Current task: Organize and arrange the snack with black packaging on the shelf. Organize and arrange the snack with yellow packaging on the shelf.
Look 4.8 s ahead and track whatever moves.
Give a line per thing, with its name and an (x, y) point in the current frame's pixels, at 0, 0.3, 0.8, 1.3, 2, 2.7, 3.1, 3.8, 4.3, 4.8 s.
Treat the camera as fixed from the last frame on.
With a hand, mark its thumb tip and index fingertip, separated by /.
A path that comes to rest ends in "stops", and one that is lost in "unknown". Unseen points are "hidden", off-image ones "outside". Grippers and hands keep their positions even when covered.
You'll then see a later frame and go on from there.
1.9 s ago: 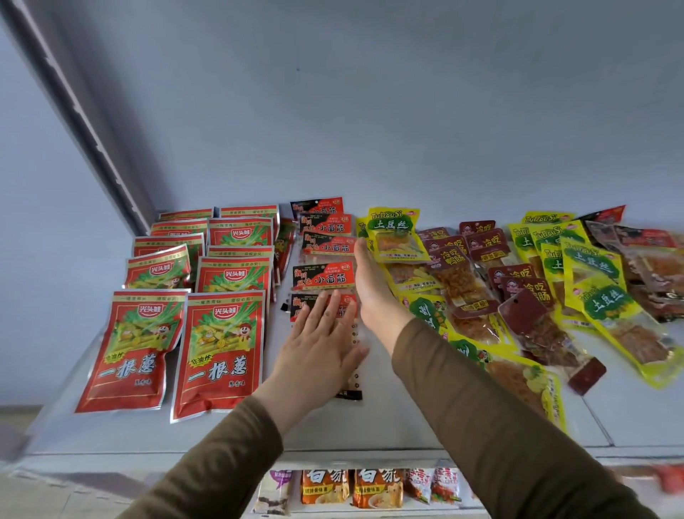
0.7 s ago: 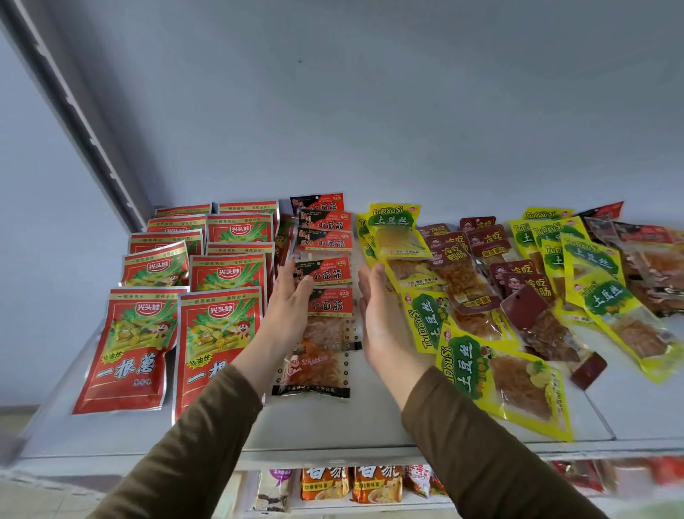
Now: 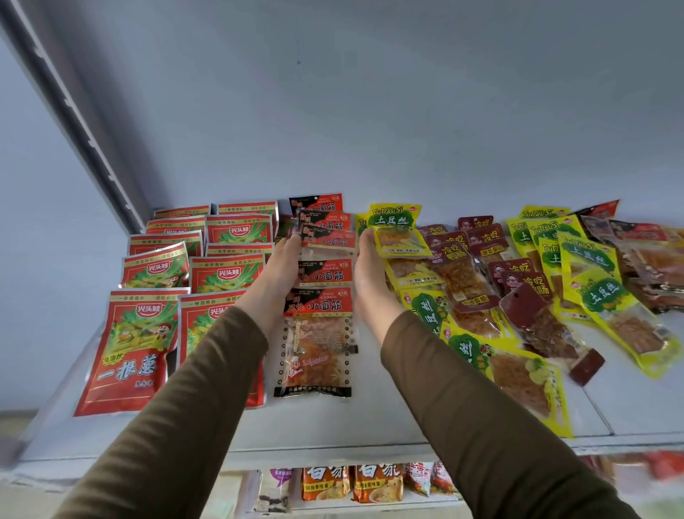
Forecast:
stack of black and red snack packets: (320, 295) (319, 295) (319, 294) (318, 295) (333, 286) stops
yellow potato snack packet: (511, 380) (511, 380) (511, 380) (511, 380) (511, 380) (535, 399) (545, 370) (462, 329) (488, 314) (516, 303)
yellow potato snack packet: (454, 318) (454, 318) (454, 318) (454, 318) (454, 318) (542, 329) (510, 311) (488, 256) (514, 249) (503, 288)
left hand: (296, 234)/(309, 252) (294, 229)/(304, 249) (298, 228)/(318, 250) (294, 224)/(316, 247) (391, 282)/(385, 251) (425, 319)/(406, 283) (395, 273)/(402, 267) (394, 219)/(399, 226) (392, 254)/(394, 240) (393, 239)/(389, 239)
right hand: (366, 230)/(351, 239) (372, 222)/(353, 233) (367, 224)/(333, 239) (370, 227)/(348, 241) (421, 272)/(405, 266) (460, 365)/(466, 331) (464, 320)/(479, 328) (440, 294)/(451, 282) (472, 287)/(465, 291) (483, 287)/(487, 297)

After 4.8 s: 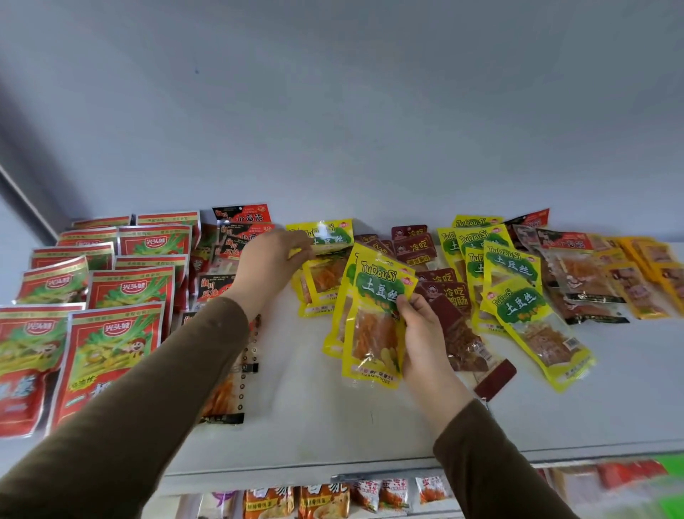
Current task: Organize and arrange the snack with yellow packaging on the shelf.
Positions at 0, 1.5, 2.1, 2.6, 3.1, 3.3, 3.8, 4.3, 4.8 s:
yellow potato snack packet: (376, 319) (326, 369) stops
yellow potato snack packet: (344, 305) (289, 348) (289, 348) (289, 348) (289, 348) (289, 348) hidden hidden hidden
yellow potato snack packet: (325, 275) (320, 288) (320, 290) (317, 293) (318, 287) (318, 289) (321, 286) stops
yellow potato snack packet: (323, 238) (316, 254) (314, 256) (314, 256) (316, 247) stops
left hand: (309, 250)/(307, 250) (328, 303)/(286, 256) (320, 273)/(284, 252) (317, 282)/(307, 250) (317, 269)/(313, 246) (315, 272)/(314, 251) (314, 269)/(293, 269) (292, 260)/(291, 262) (292, 261)/(290, 261)
right hand: (396, 299)/(395, 308) (349, 246)/(355, 236) (336, 249)/(351, 242) (328, 257)/(333, 247) (329, 248)/(326, 248) (337, 251)/(345, 242) (344, 247)/(334, 253) (355, 239)/(341, 250) (353, 237)/(340, 250)

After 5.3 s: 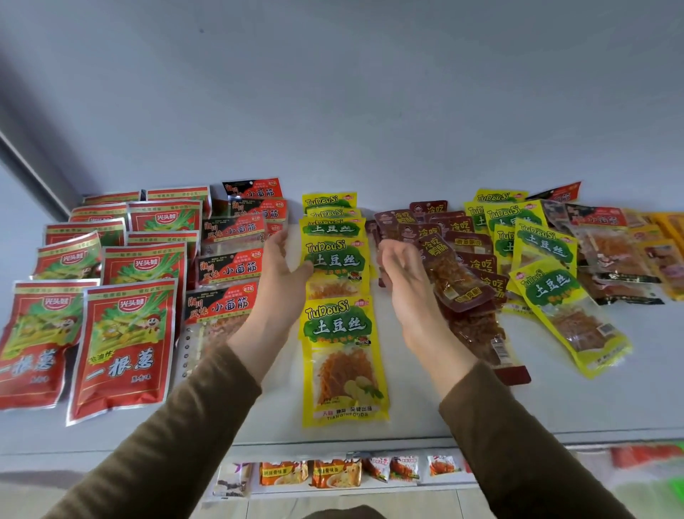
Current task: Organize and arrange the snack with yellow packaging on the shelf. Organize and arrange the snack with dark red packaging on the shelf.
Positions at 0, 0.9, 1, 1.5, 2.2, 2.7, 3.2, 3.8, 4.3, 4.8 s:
yellow potato snack packet: (344, 361) (332, 320) (332, 319) (333, 329) (334, 332) (327, 329) (326, 329) (325, 329) (337, 331) (337, 331)
yellow potato snack packet: (337, 268) (337, 268) (337, 268) (332, 261) (334, 260) (326, 259) (325, 259) (328, 259) (320, 258) (320, 258)
left hand: (308, 263)/(285, 231) (310, 309)/(285, 264) (309, 307)/(285, 265) (323, 307)/(285, 262) (326, 285)/(298, 251) (319, 286)/(287, 249) (322, 285)/(290, 243) (315, 275)/(288, 233) (375, 287)/(365, 249) (470, 310)/(460, 273)
right hand: (386, 250)/(379, 248) (361, 307)/(365, 281) (362, 303)/(365, 278) (359, 283)/(368, 254) (359, 253)/(377, 238) (354, 242)/(373, 233) (346, 226)/(362, 222) (364, 239)/(364, 226) (394, 269)/(397, 248) (513, 289)/(493, 271)

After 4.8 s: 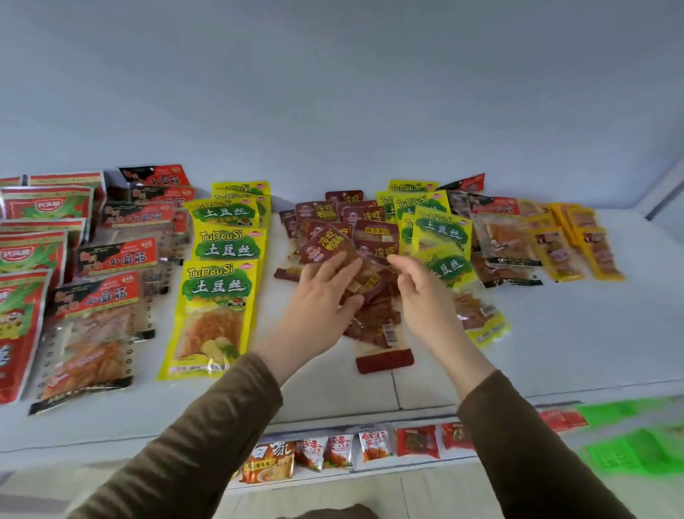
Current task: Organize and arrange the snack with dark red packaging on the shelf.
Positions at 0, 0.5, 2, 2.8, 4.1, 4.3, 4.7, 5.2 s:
dark red snack packet: (379, 330) (379, 330) (330, 325) (343, 337) stops
dark red snack packet: (344, 260) (356, 265) (335, 258) (319, 281) (310, 284) (311, 285) (312, 282) (315, 279)
large bunch of dark red snack packets: (372, 233) (376, 256) (378, 252) (378, 244) stops
left hand: (361, 295)/(356, 259) (338, 304)/(323, 294) (342, 295)/(329, 248) (305, 222)/(307, 220) (299, 207)/(301, 210) (291, 202)/(307, 211) (289, 232)/(306, 238) (280, 270)/(290, 256)
right hand: (404, 273)/(389, 257) (388, 303)/(385, 279) (373, 272)/(367, 237) (324, 221)/(337, 210) (317, 206)/(309, 211) (326, 193)/(318, 209) (334, 222)/(329, 226) (360, 264)/(350, 258)

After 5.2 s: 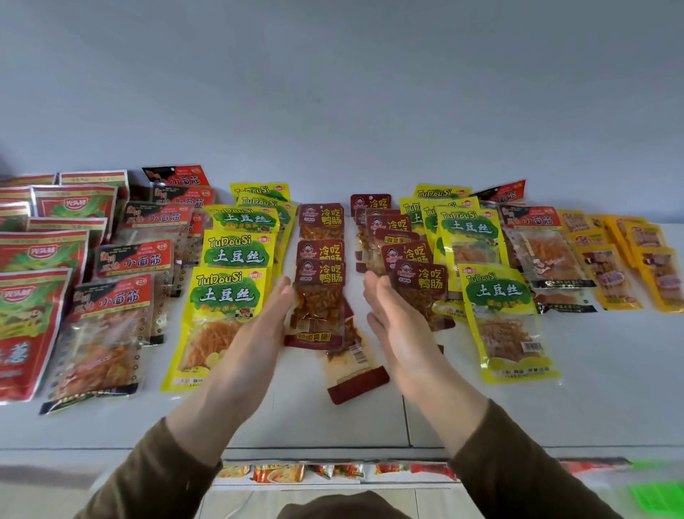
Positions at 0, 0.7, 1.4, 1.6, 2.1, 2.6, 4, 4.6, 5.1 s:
dark red snack packet: (352, 366) (335, 365) (366, 371) (387, 358) (391, 338) (337, 302) (319, 343) (376, 321) (376, 321)
dark red snack packet: (317, 304) (317, 304) (322, 309) (324, 307) (336, 312) (342, 349) (318, 272) (311, 264) (311, 264)
large bunch of dark red snack packets: (398, 255) (398, 255) (398, 255) (398, 255) (398, 255) (398, 255) (398, 255) (392, 265) (391, 268)
left hand: (287, 284)/(300, 268) (353, 409)/(342, 326) (332, 355)/(350, 323) (329, 333)/(320, 295) (313, 327)/(342, 295) (329, 308)/(332, 284) (308, 299)/(302, 263) (347, 275)/(342, 236) (411, 293)/(407, 256)
right hand: (375, 280)/(366, 271) (381, 318)/(372, 303) (380, 349)/(384, 306) (397, 342)/(406, 291) (404, 322)/(415, 270) (356, 292)/(373, 253) (344, 291)/(350, 264) (416, 270)/(409, 240) (440, 256)/(436, 236)

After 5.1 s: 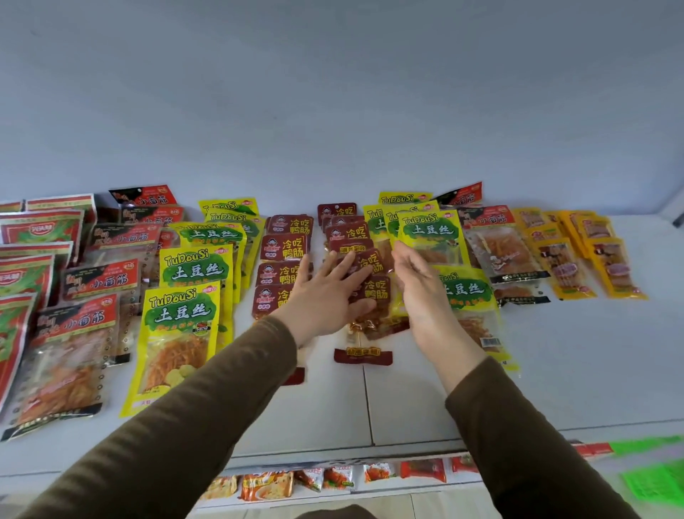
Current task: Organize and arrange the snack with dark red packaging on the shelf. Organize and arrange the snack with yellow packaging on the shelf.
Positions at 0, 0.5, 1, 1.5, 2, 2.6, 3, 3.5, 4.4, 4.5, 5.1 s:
large bunch of dark red snack packets: (357, 273) (356, 272) (355, 273) (351, 269) (351, 266) (351, 274) (353, 271) (353, 276) (346, 277) stops
left hand: (374, 296)/(371, 261) (353, 268)/(334, 236) (345, 244)/(342, 234) (346, 233)/(344, 227) (320, 221)/(334, 234) (341, 275)/(326, 261) (343, 269)/(322, 257) (335, 277)/(322, 264) (319, 236)/(344, 249) (320, 239)/(346, 250) (328, 222)/(348, 235)
right hand: (398, 259)/(395, 239) (375, 254)/(373, 241) (367, 231)/(356, 230) (359, 226)/(347, 231) (386, 221)/(382, 232) (372, 257)/(373, 249) (366, 240)/(362, 232) (366, 256)/(361, 252) (373, 221)/(368, 229) (369, 223)/(354, 232) (359, 210)/(345, 225)

